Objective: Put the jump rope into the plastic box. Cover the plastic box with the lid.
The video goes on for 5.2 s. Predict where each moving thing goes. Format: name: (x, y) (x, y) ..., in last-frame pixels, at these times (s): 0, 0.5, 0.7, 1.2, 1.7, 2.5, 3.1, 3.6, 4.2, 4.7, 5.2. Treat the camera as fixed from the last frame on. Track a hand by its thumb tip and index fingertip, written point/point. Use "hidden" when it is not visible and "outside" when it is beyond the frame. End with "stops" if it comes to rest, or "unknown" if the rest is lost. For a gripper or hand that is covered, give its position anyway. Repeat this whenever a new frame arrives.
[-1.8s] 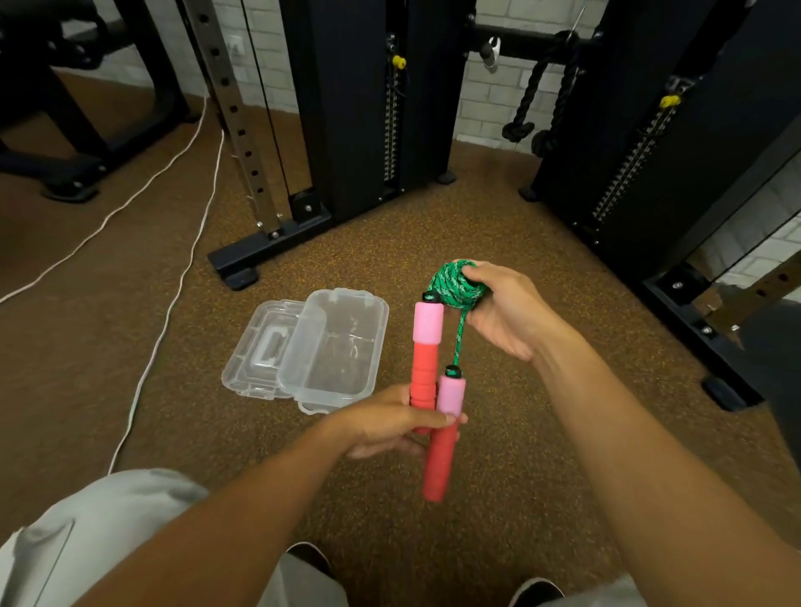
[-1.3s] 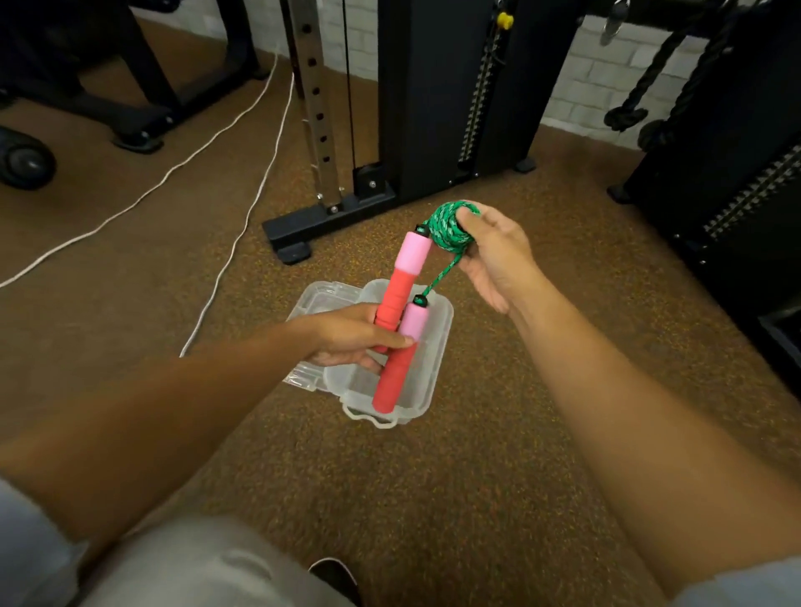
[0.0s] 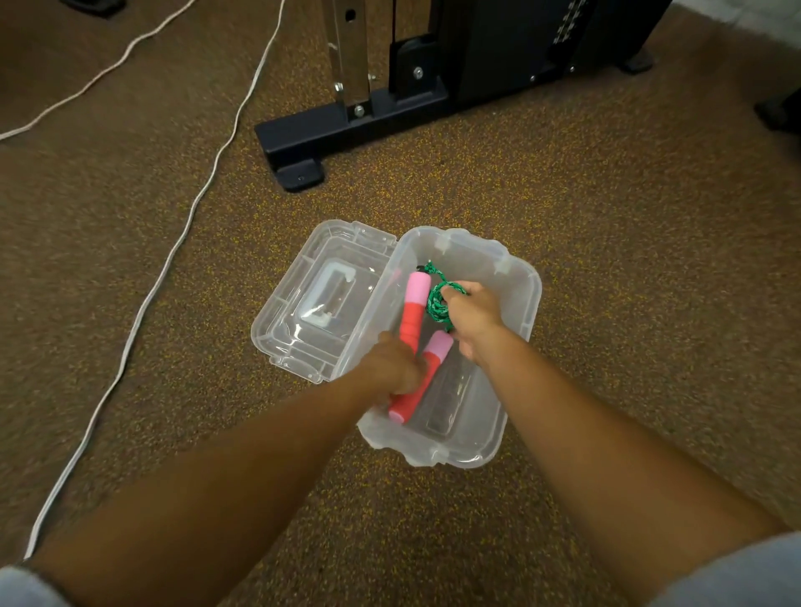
green jump rope with red and pink handles: (423, 328) (419, 340) (418, 339) (418, 332) (418, 336) (437, 353) stops
clear plastic lid with white handle: (325, 298) (325, 298) (325, 298) (325, 298) (325, 298) (321, 295) (317, 277) (341, 302) (421, 324) (436, 336) (465, 354)
left hand: (428, 353)/(395, 349) (414, 375)/(391, 358) (427, 388)/(390, 358) (394, 379)/(385, 326) (401, 392)/(383, 333) (287, 317)/(280, 318) (284, 345)/(271, 329) (305, 388)/(314, 367) (332, 341)/(324, 313) (352, 348)/(353, 326) (391, 359)/(395, 322)
right hand: (444, 290)/(442, 287) (438, 288)/(435, 289) (435, 290)/(433, 289) (437, 286)/(439, 303) (437, 293)/(440, 306) (410, 289)/(399, 284) (384, 295)/(376, 281) (406, 266)/(434, 255) (482, 323)/(519, 299) (506, 342)/(535, 316) (538, 367)/(570, 345)

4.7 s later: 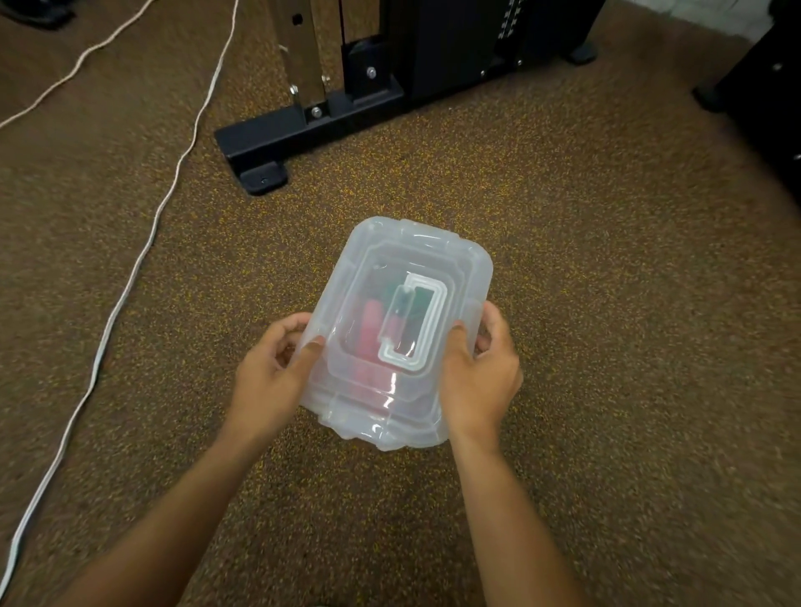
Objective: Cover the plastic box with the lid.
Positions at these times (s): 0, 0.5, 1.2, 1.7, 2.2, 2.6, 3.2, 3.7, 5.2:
clear plastic lid with white handle: (398, 322) (427, 337) (422, 339) (418, 341) (415, 346) (411, 347) (430, 332) stops
left hand: (315, 337)/(316, 317) (353, 345)/(356, 310) (382, 297)/(376, 250) (413, 315)/(413, 259) (437, 285)/(447, 216) (439, 288)/(452, 222) (390, 415)/(395, 372) (363, 447)/(367, 382) (351, 429)/(361, 391)
right hand: (458, 320)/(485, 294) (491, 342)/(520, 319) (490, 249)/(510, 230) (465, 232)/(499, 243) (463, 250)/(486, 237) (461, 251)/(486, 240) (441, 389)/(446, 362) (404, 471)/(425, 420) (420, 455)/(433, 415)

